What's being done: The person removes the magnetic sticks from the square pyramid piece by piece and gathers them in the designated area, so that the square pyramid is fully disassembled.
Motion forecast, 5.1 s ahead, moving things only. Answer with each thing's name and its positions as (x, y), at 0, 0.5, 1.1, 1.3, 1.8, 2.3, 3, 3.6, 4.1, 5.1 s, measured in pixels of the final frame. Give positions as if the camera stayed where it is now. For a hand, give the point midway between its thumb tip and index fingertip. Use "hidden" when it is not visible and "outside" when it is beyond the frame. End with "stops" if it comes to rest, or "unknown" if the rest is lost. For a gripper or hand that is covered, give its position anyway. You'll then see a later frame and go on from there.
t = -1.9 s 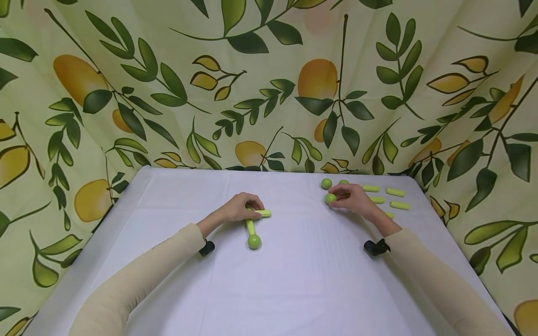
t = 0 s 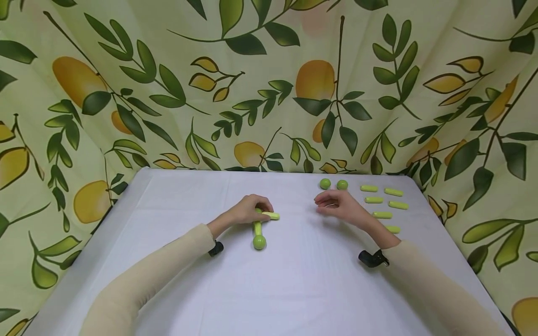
light green magnetic stick: (270, 216) (273, 216) (274, 217) (274, 217) (276, 216) (284, 213) (326, 209) (371, 208) (398, 207) (405, 217)
right hand: (319, 208) (300, 211) (282, 216) (279, 218) (280, 219) (288, 215) (331, 211) (377, 211) (407, 210) (413, 219)

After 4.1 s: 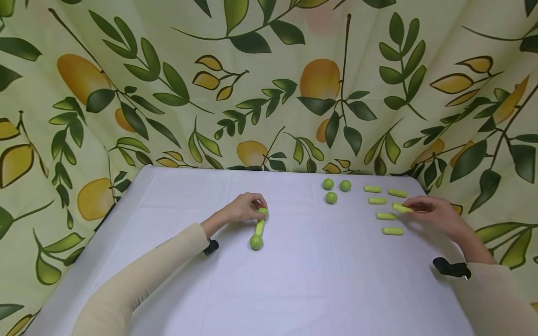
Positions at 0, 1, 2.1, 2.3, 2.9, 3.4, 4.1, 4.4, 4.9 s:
light green magnetic stick: (403, 208) (410, 219) hidden hidden (412, 220) stops
light green magnetic stick: (260, 227) (259, 228) (259, 228) (260, 228) (261, 227) (260, 215) stops
right hand: (411, 211) (417, 220) (370, 201) (351, 202) (322, 206) (306, 210) (279, 214) (273, 214) (274, 216)

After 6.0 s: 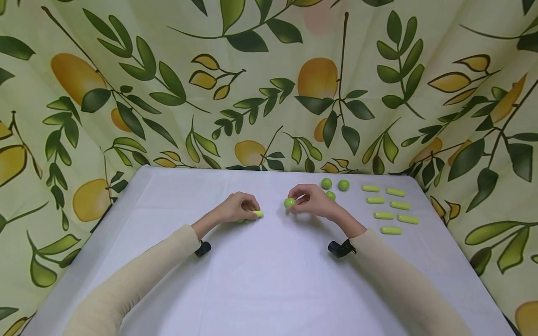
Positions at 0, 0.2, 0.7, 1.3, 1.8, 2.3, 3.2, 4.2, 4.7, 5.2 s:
green magnetic ball: (290, 203) (299, 203) (338, 198) (348, 199) stops
light green magnetic stick: (256, 214) (255, 214) (256, 214) (256, 214) (256, 214) (256, 214) (265, 216) stops
green magnetic ball: (240, 220) hidden hidden hidden hidden hidden (251, 217) stops
right hand: (293, 205) (303, 206) (341, 200) (352, 199) (351, 198) (353, 195) (340, 198) (276, 214) (268, 220) (271, 219)

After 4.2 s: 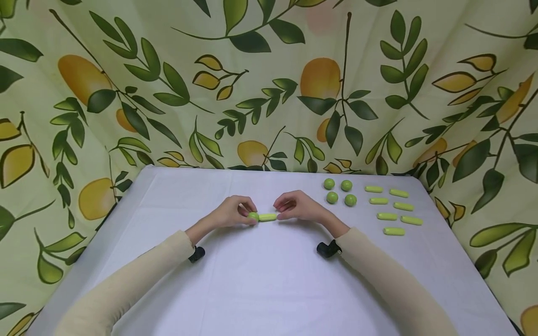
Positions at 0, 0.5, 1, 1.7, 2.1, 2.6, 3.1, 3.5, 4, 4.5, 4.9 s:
light green magnetic stick: (267, 217) (267, 217) (269, 216) (314, 210) (343, 213) (390, 220) (420, 231) (421, 235) stops
green magnetic ball: (253, 217) (254, 217) (255, 217) (252, 217) (252, 217) (252, 217) (253, 218) (252, 217) (260, 217) (287, 213) (317, 211)
left hand: (258, 220) (257, 219) (258, 220) (256, 220) (256, 220) (256, 219) (256, 219) (256, 219) (264, 218) (291, 214) (320, 212)
right hand: (279, 214) (270, 220) (274, 219) (318, 214) (348, 217) (396, 225) (428, 235) (430, 238) stops

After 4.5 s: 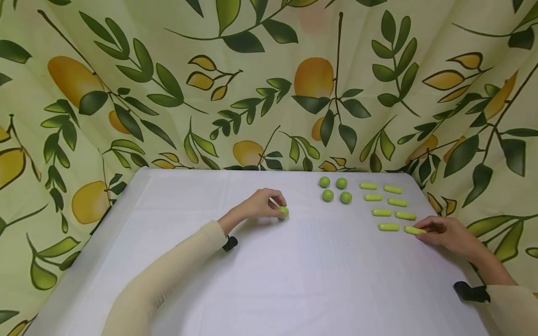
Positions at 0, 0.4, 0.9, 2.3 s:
green magnetic ball: (283, 212) (313, 209) (336, 211) (339, 211)
left hand: (287, 213) (316, 210) (340, 212) (322, 208)

